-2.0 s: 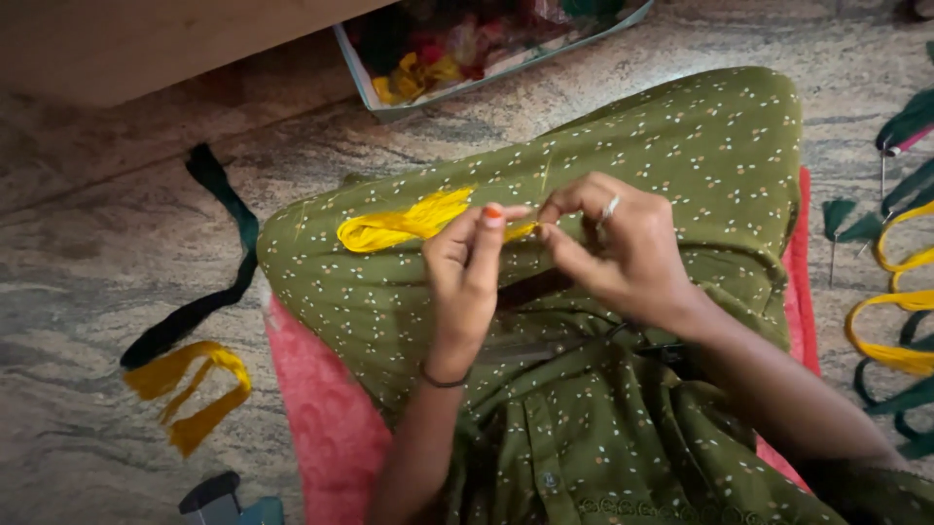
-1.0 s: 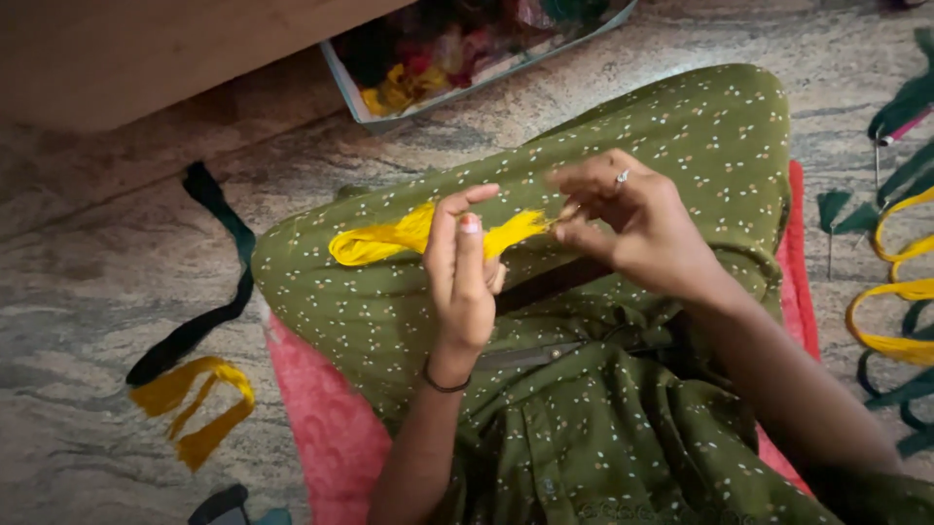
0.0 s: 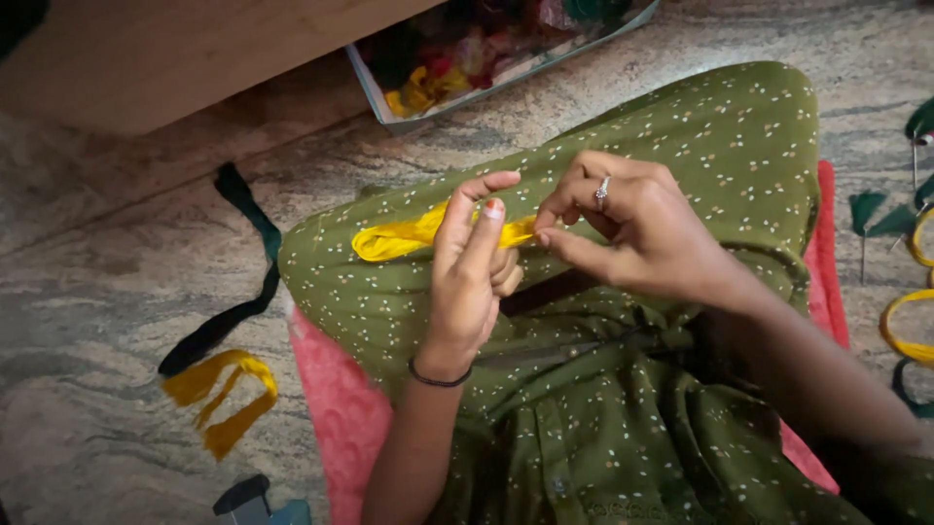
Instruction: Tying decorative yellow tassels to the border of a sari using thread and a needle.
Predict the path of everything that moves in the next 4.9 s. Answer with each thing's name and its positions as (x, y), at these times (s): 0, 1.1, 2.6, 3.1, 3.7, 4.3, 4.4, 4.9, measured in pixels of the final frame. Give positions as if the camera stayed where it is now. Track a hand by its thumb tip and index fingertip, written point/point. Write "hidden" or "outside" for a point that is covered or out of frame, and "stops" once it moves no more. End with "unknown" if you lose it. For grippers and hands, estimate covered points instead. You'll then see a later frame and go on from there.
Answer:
yellow thread bundle: (420, 233) (455, 234) (465, 237) (453, 240) (451, 246) (451, 243) (452, 244) (438, 234)
steel sewing needle: hidden hidden hidden hidden hidden (613, 247) (614, 246) (569, 246)
left hand: (494, 204)/(513, 181) (516, 263)/(500, 235) (585, 309)/(569, 282) (553, 292)/(555, 274) (559, 267)/(563, 251) (544, 259)/(546, 251) (543, 259)/(545, 251) (511, 247)/(511, 239)
right hand: (547, 240)/(544, 225) (557, 255)/(554, 274) (573, 299)/(561, 310) (570, 274)/(560, 273) (649, 202)/(627, 168) (608, 251)/(613, 252) (608, 251)/(614, 254) (573, 249)/(579, 255)

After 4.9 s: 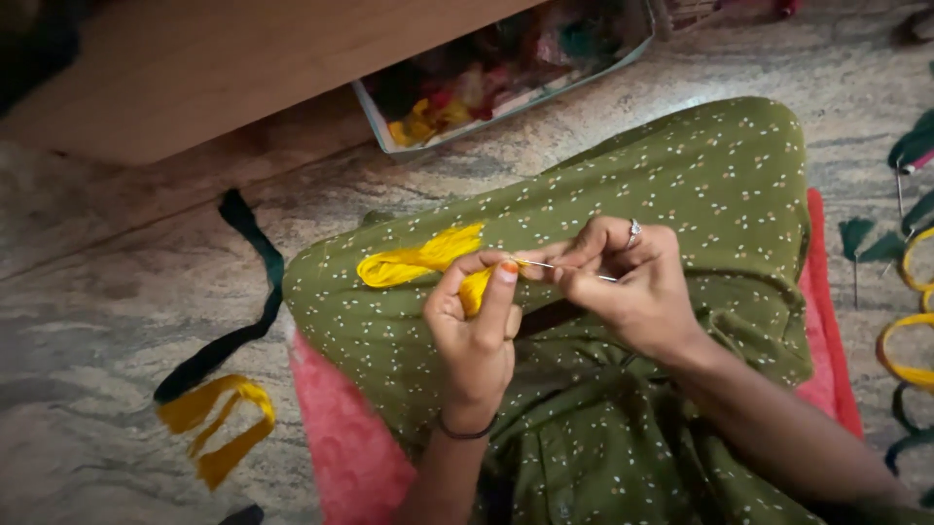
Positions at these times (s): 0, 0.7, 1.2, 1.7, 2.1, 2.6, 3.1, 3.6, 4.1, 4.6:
yellow thread bundle: (438, 258) (385, 274) (390, 268) (371, 282) (284, 313) (305, 311) (329, 319) (327, 322) (358, 313) (395, 290)
steel sewing needle: (562, 268) (519, 259) (533, 267) hidden hidden hidden hidden hidden hidden (562, 295)
left hand: (508, 270)/(507, 262) (478, 262)/(483, 263) (496, 272)/(498, 268) (474, 274)/(479, 269) (486, 259)/(485, 265) (525, 261)/(514, 218) (534, 261)/(524, 233) (527, 239)/(527, 232) (539, 265)/(531, 239) (544, 278)/(526, 259)
right hand: (566, 271)/(572, 277) (540, 267)/(541, 269) (554, 277)/(562, 279) (522, 284)/(506, 256) (512, 255)/(502, 249) (553, 243)/(546, 233) (557, 236)/(551, 236) (552, 251)/(535, 209) (555, 251)/(548, 249) (552, 241)/(550, 243)

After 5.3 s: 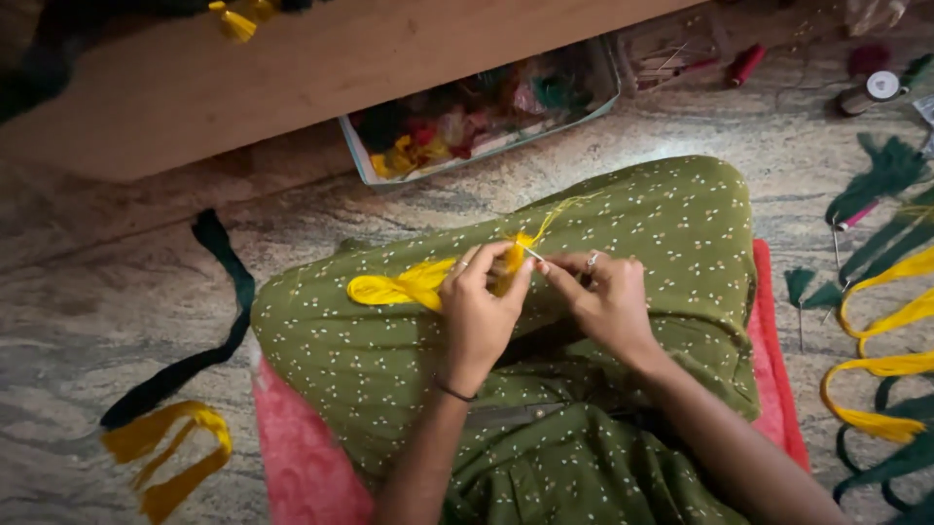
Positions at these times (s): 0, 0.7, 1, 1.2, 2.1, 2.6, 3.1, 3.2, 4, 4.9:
yellow thread bundle: (428, 281) (498, 196) (546, 243) (557, 225) (882, 198) (825, 169) stops
yellow thread bundle: (893, 271) (893, 271) (893, 271) (893, 271) (893, 271) (893, 271) outside outside (694, 300) (381, 289)
steel sewing needle: (536, 255) (584, 196) (616, 196) (659, 158) hidden hidden hidden hidden hidden (747, 203)
left hand: (523, 259)/(510, 248) (495, 268)/(496, 269) (460, 324)/(466, 320) (464, 301)/(471, 300) (463, 308)/(463, 296) (523, 312)/(526, 294) (565, 325)/(569, 307) (598, 333)/(605, 314) (636, 292)/(638, 302) (295, 299)/(314, 305)
right hand: (548, 266)/(550, 256) (592, 208)/(591, 208) (628, 202)/(633, 203) (668, 170)/(669, 170) (806, 234)/(801, 238) (842, 371)/(857, 366) (862, 369)/(868, 367) (875, 365)/(873, 365) (706, 281)/(693, 252) (536, 282)/(526, 285)

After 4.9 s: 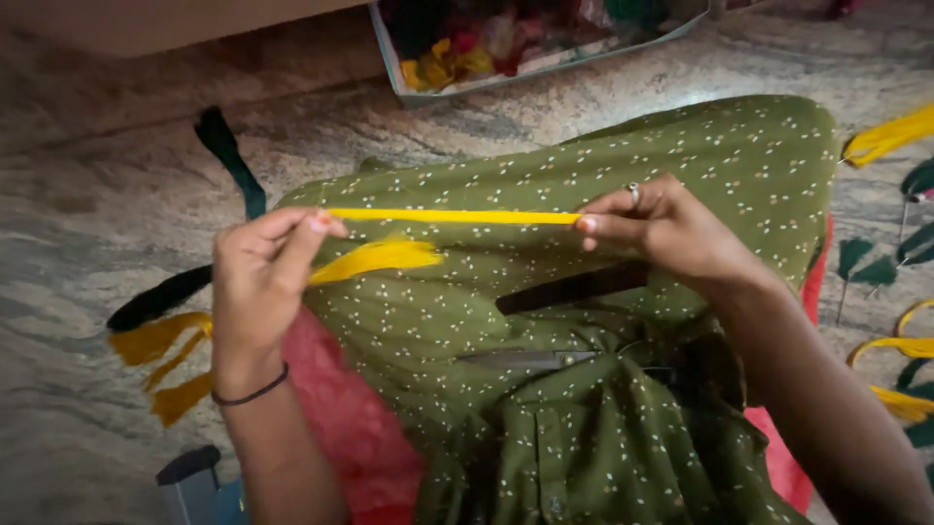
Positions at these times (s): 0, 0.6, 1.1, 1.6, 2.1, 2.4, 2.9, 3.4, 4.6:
yellow thread bundle: (409, 217) (370, 237) (414, 239) (441, 228) (427, 235) (411, 234) (395, 245) (392, 248) (404, 247)
steel sewing needle: hidden hidden hidden hidden hidden hidden (587, 192) hidden (610, 226)
left hand: (319, 217)/(339, 225) (489, 208)/(474, 171) (577, 247)/(576, 226) (561, 237)/(561, 221) (550, 224)/(546, 211) (544, 220)/(542, 204) (547, 214)/(556, 204) (549, 221)/(556, 214) (546, 221)/(553, 215)
right hand: (587, 225)/(574, 227) (568, 232)/(559, 225) (589, 238)/(574, 235) (612, 301)/(595, 277) (598, 299)/(597, 300) (597, 293)/(595, 287) (604, 209)/(611, 211) (657, 198)/(662, 196) (607, 221)/(614, 233)

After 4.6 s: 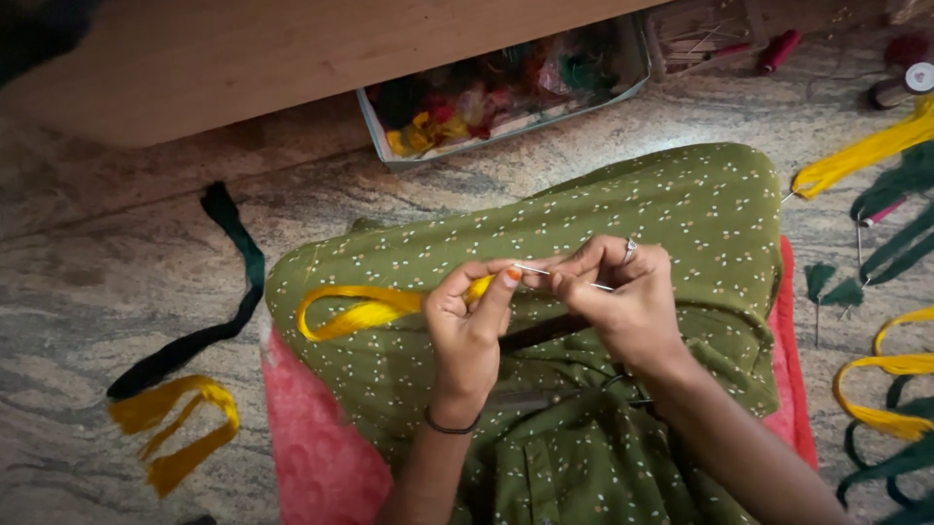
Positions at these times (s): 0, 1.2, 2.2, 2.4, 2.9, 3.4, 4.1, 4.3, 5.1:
yellow thread bundle: (374, 306) (376, 311) (379, 304) (383, 306) (387, 306) (386, 309) (388, 313) (387, 316) (405, 308)
steel sewing needle: (562, 277) (554, 288) (532, 294) (538, 295) (552, 297) (565, 299) (568, 322) (572, 311) (586, 271)
left hand: (507, 276)/(514, 270) (503, 267)/(516, 262) (503, 275)/(520, 271) (517, 276)/(529, 277) (517, 264)/(531, 266) (517, 268)/(539, 247) (564, 294)/(556, 262) (549, 277)/(548, 267) (585, 280)/(570, 246)
right hand: (559, 273)/(566, 284) (553, 289)/(555, 287) (543, 315)/(556, 305) (550, 306)/(554, 276) (549, 271)/(548, 259) (564, 268)/(559, 262) (573, 264)/(567, 263) (581, 270)/(572, 242) (591, 255)/(581, 252)

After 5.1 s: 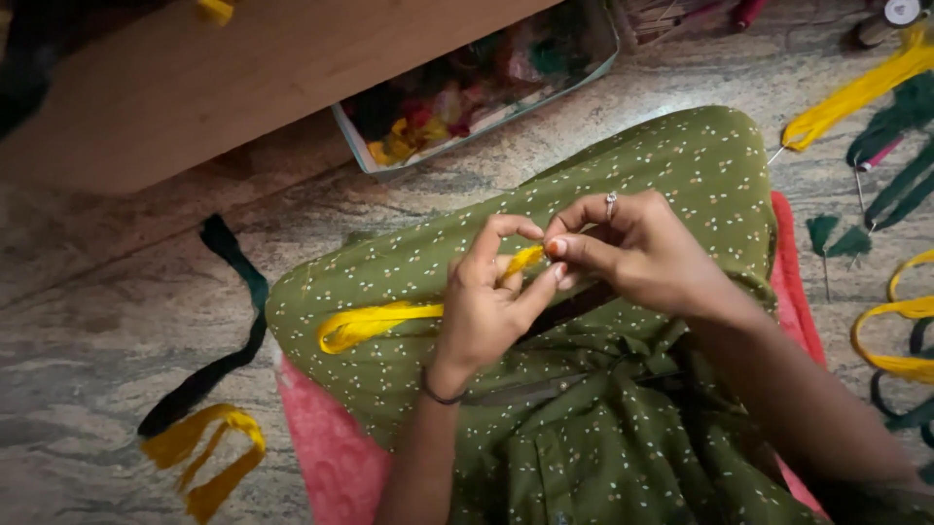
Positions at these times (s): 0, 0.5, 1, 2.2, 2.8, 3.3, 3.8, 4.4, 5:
yellow thread bundle: (379, 319) (390, 324) (396, 329) (394, 316) (503, 202) (541, 205) (582, 251) (552, 301) (566, 288)
steel sewing needle: (558, 259) (563, 235) (571, 227) (548, 216) (604, 185) (671, 146) (617, 246) (568, 338) hidden
left hand: (554, 268)/(534, 237) (553, 225)/(551, 222) (536, 215)/(527, 208) (506, 225)/(525, 230) (524, 283)/(535, 288) (460, 259)/(441, 241) (573, 242)/(578, 234) (451, 282)/(450, 267) (519, 278)/(521, 268)
right hand: (557, 242)/(548, 240) (573, 222)/(563, 226) (581, 237)/(574, 238) (557, 227)/(553, 225) (609, 196)/(605, 197) (677, 159)/(682, 150) (679, 221)/(693, 208) (666, 288)/(666, 273) (600, 354)/(595, 344)

